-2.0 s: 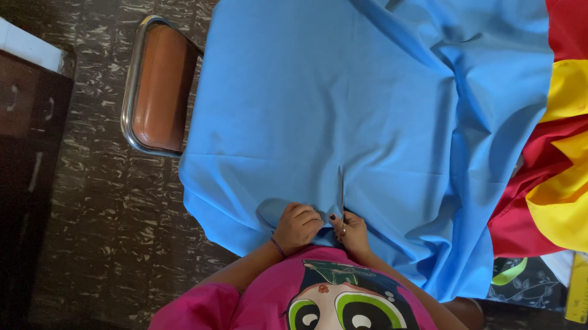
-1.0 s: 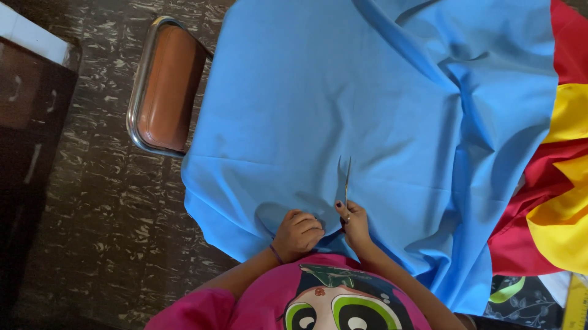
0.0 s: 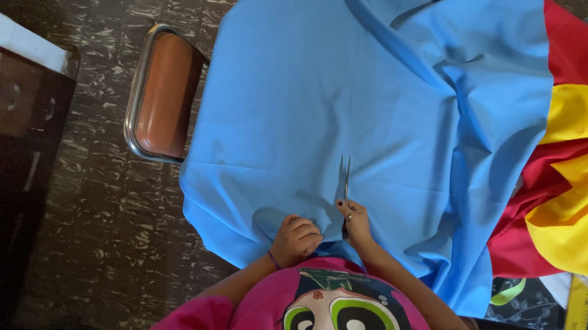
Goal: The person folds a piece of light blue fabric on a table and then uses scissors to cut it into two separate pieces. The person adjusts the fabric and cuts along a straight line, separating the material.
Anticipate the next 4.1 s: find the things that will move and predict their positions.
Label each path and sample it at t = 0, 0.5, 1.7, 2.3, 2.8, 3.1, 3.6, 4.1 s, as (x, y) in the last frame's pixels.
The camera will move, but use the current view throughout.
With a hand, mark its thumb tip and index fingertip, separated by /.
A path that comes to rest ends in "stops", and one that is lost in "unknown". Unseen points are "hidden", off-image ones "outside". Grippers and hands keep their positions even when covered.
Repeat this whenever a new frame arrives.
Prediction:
metal scissors: (346, 189) (348, 175) (351, 159) (350, 158) (351, 141) (352, 141) (349, 142) (353, 123)
right hand: (337, 200)/(337, 211) (335, 183)/(338, 197) (340, 167)/(355, 185) (337, 167)/(346, 181) (342, 147)/(351, 164) (341, 147)/(355, 164) (338, 150)/(354, 166) (344, 129)/(355, 147)

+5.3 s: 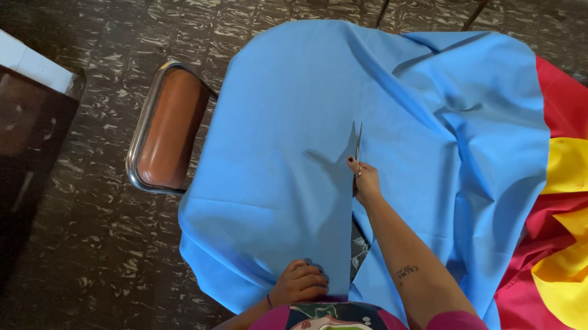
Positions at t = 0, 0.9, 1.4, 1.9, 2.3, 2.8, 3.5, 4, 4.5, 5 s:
light blue fabric: (366, 178) (364, 177) (362, 214) (362, 217) (360, 209) (359, 206) (361, 213) (357, 209) stops
metal scissors: (357, 152) (356, 154) (356, 206) (432, 190) (444, 224) (428, 231) (355, 268) (345, 251) (348, 240) (347, 240)
left hand: (324, 292)/(327, 289) (324, 291)/(327, 288) (316, 294)/(308, 297) (272, 197)/(258, 168) (278, 230)/(249, 191) (299, 242)/(287, 211) (326, 248)/(328, 254) (328, 252)/(329, 258) stops
right hand: (348, 156)/(362, 176) (343, 160)/(355, 175) (346, 221)/(345, 223) (419, 208)/(437, 196) (423, 234)/(454, 235) (411, 256)/(428, 252) (353, 290)/(352, 293) (338, 265)/(337, 271) (338, 252)/(338, 264) (337, 251)/(340, 266)

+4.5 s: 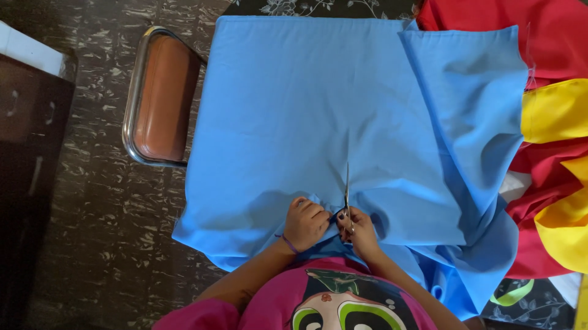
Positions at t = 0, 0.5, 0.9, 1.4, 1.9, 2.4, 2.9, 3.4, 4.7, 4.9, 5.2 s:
metal scissors: (347, 199) (346, 199) (347, 199) (348, 196) (349, 179) (347, 182) (349, 172) (348, 160) (349, 150) (349, 149) (356, 172)
left hand: (328, 210)/(327, 217) (330, 209)/(328, 217) (329, 209)/(330, 216) (323, 203)/(324, 218) (328, 206)/(328, 219) (330, 208)/(328, 219) (324, 203)/(320, 222) (330, 212)/(326, 221) (326, 208)/(321, 222) (329, 209)/(319, 223) (319, 209)/(313, 203)
right hand: (338, 211)/(339, 223) (337, 209)/(340, 224) (334, 211)/(340, 228) (338, 205)/(343, 223) (338, 189)/(343, 204) (336, 192)/(342, 205) (339, 180)/(343, 196) (337, 170)/(342, 185) (339, 158)/(343, 174) (339, 156)/(343, 172) (347, 185)/(353, 193)

